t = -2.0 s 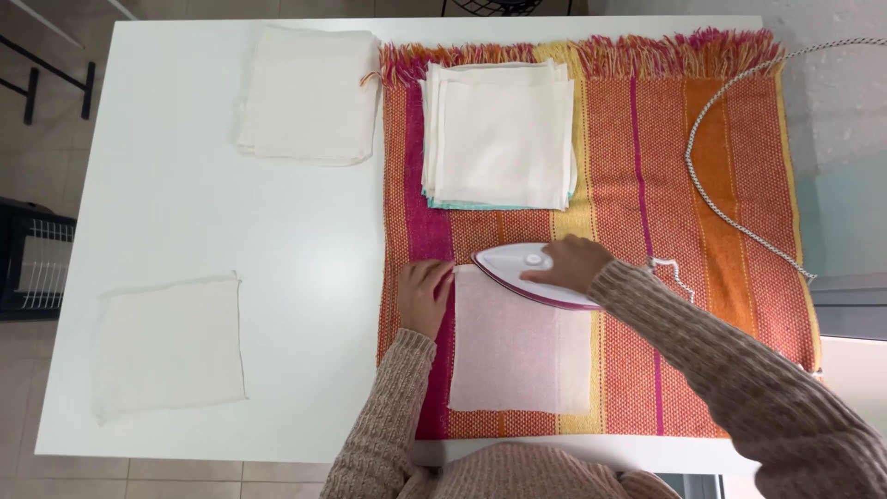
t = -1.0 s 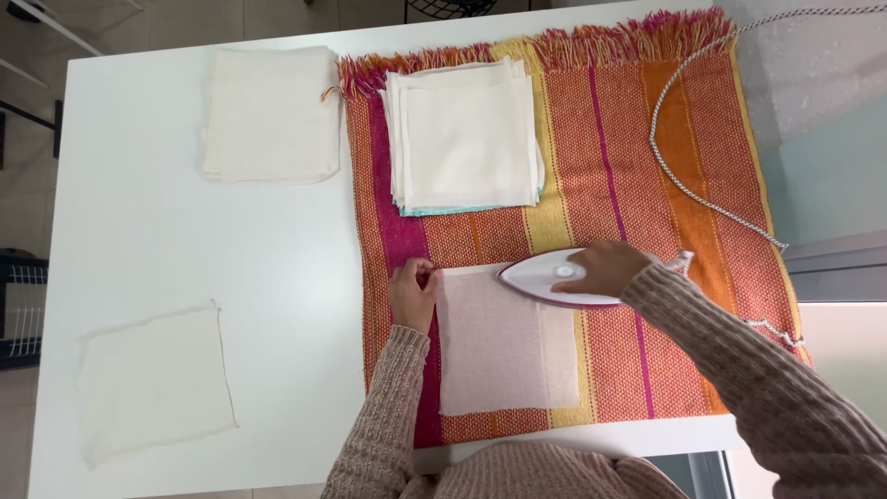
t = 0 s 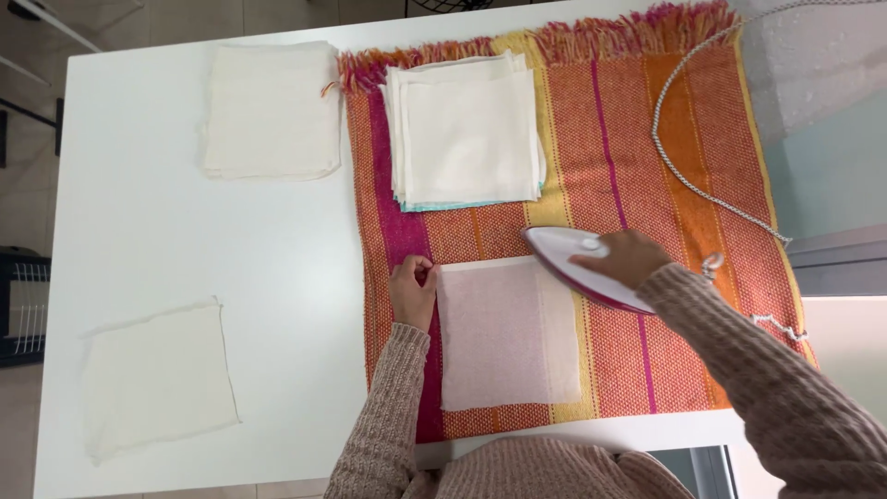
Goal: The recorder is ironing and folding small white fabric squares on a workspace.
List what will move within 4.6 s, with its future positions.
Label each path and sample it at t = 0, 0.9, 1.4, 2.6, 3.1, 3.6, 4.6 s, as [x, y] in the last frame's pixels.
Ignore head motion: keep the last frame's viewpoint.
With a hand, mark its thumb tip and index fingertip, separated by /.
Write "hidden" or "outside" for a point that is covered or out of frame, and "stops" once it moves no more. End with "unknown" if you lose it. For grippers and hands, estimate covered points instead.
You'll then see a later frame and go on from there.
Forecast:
white and magenta iron: [593, 268] [662, 282] stops
thin white fabric square: [509, 333] [516, 349] [544, 326] [522, 337] stops
left hand: [437, 269]/[429, 268] [550, 301]/[548, 290] [488, 350]/[484, 346] [468, 392]/[466, 384] [462, 287]/[458, 280] [457, 344]/[435, 320] [563, 414]/[560, 407]
right hand: [569, 261]/[598, 255] [557, 383]/[568, 370] [534, 246]/[538, 224] [603, 383]/[602, 386] [564, 282]/[568, 267] [582, 371]/[582, 358] [587, 415]/[593, 406]

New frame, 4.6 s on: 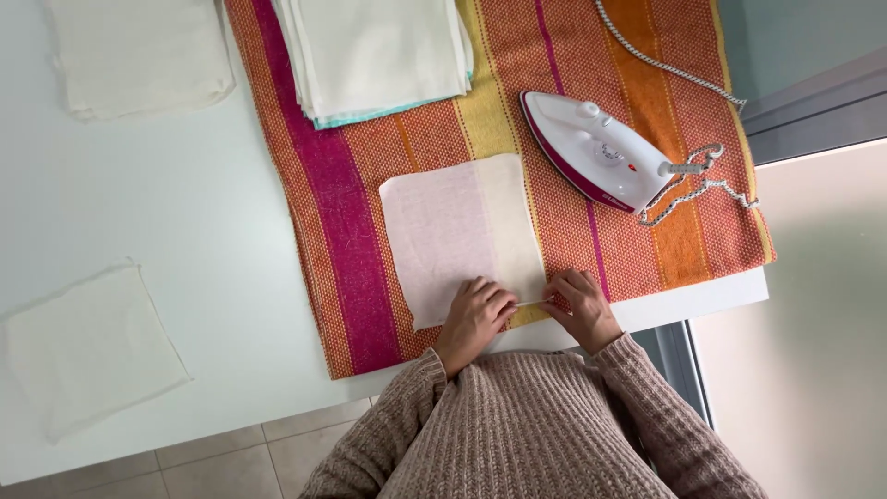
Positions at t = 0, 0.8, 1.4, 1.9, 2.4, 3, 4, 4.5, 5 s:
white and magenta iron: [596, 152] [596, 152] [596, 152] [596, 152] [615, 254] [628, 297] [585, 306] [554, 301] [524, 303]
left hand: [517, 308]/[513, 302] [525, 305]/[532, 306] [523, 305]/[535, 304] [523, 306]/[536, 299] [516, 307]/[533, 305] [520, 310]/[529, 306] [490, 312]/[483, 307] [436, 317]/[431, 314] [412, 321]/[406, 320]
right hand: [539, 305]/[545, 295] [547, 305]/[550, 297] [551, 298]/[556, 290] [585, 138]/[610, 103] [604, 262]/[631, 249] [616, 320]/[635, 295] [573, 331]/[595, 305] [544, 327]/[568, 305] [516, 330]/[537, 303]

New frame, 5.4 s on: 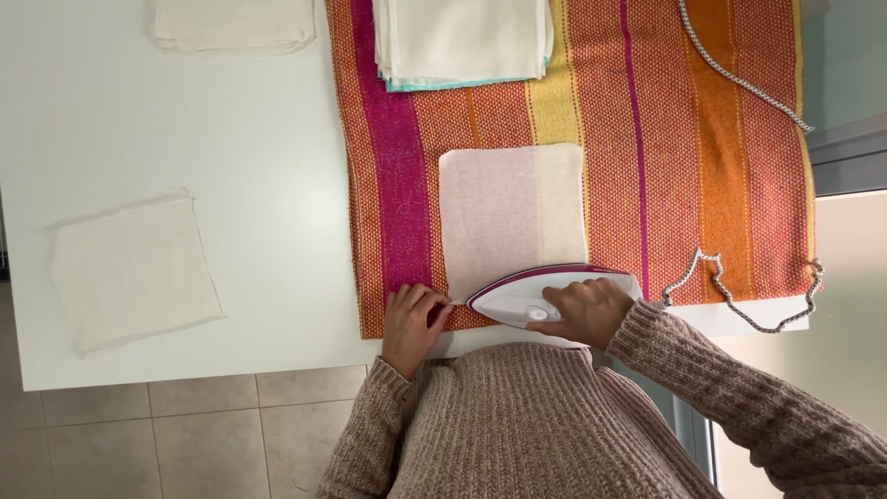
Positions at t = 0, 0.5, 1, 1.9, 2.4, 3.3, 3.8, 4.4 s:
white and magenta iron: [549, 302] [522, 301] [566, 301] [668, 267] [715, 201] stops
left hand: [450, 304]/[444, 304] [419, 306]/[422, 298] [455, 301]/[443, 300] [452, 305]/[444, 300] [452, 174]/[439, 141] [441, 163]/[444, 156] [434, 167]/[441, 161] [562, 198]/[568, 157]
right hand: [533, 328]/[557, 306] [503, 330]/[527, 308] [549, 324]/[569, 298] [660, 270]/[686, 260] [611, 164]/[620, 134] [569, 155]/[571, 149] [576, 156]/[577, 151] [573, 152]/[570, 147]

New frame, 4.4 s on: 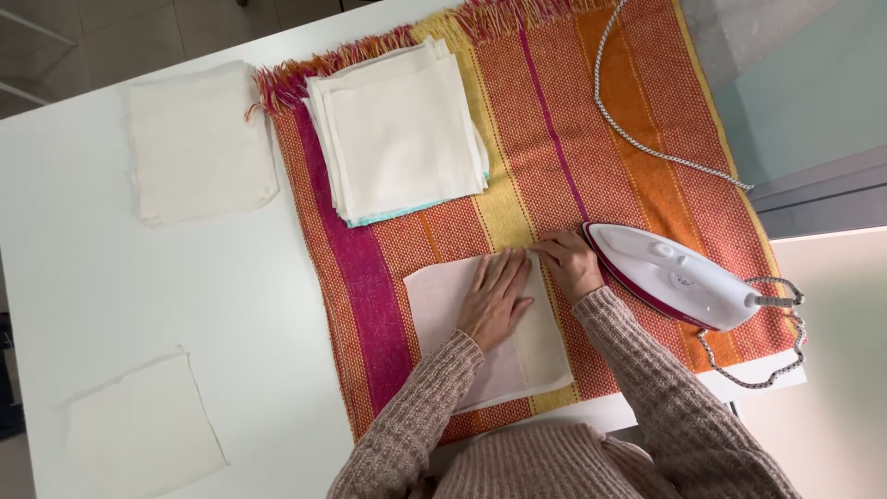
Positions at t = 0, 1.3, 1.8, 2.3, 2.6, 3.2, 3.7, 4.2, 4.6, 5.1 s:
white and magenta iron: [672, 274] [604, 249] [588, 236] [567, 235] [559, 234] [535, 239] [517, 241] [493, 248] [469, 253] [467, 257]
left hand: [534, 296]/[530, 258] [506, 275]/[511, 249] [497, 261]/[499, 257] [481, 260]/[487, 257] [470, 265]/[475, 261] [437, 275]/[438, 269] [417, 282]/[423, 276] [409, 282]/[417, 274] [380, 289]/[387, 281] [390, 308]/[388, 276]
right hand: [539, 248]/[534, 244] [605, 260]/[618, 233] [590, 250]/[606, 229] [569, 250]/[586, 226] [561, 253]/[577, 227] [538, 253]/[554, 228] [519, 259]/[533, 232] [487, 266]/[505, 238] [462, 272]/[481, 244] [458, 274]/[478, 246]

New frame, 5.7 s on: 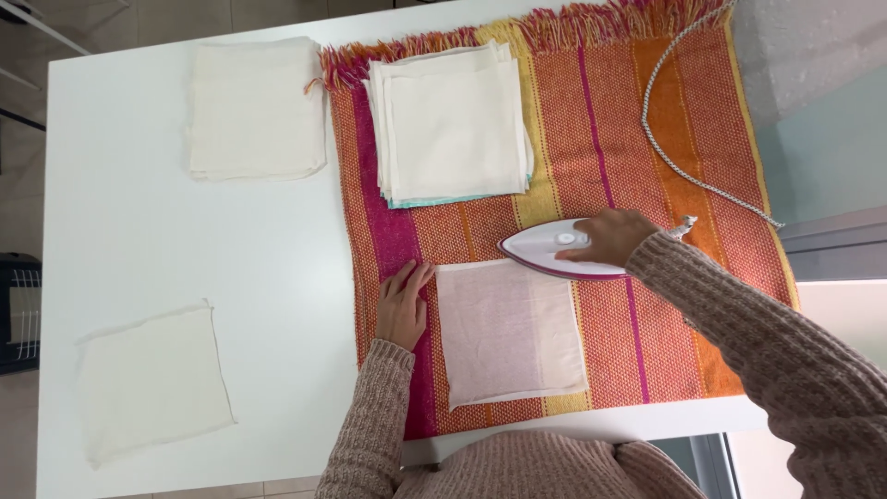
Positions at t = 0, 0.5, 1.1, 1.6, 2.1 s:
white and magenta iron: [571, 248] [592, 246] [574, 254] [492, 259] [483, 260]
left hand: [415, 294]/[429, 259] [416, 295]/[429, 260] [415, 294]/[428, 260] [391, 295]/[381, 254] [396, 299]/[382, 257]
right hand: [562, 261]/[581, 237] [584, 255]/[603, 232] [565, 267]/[582, 242] [474, 268]/[499, 251] [466, 272]/[493, 251]

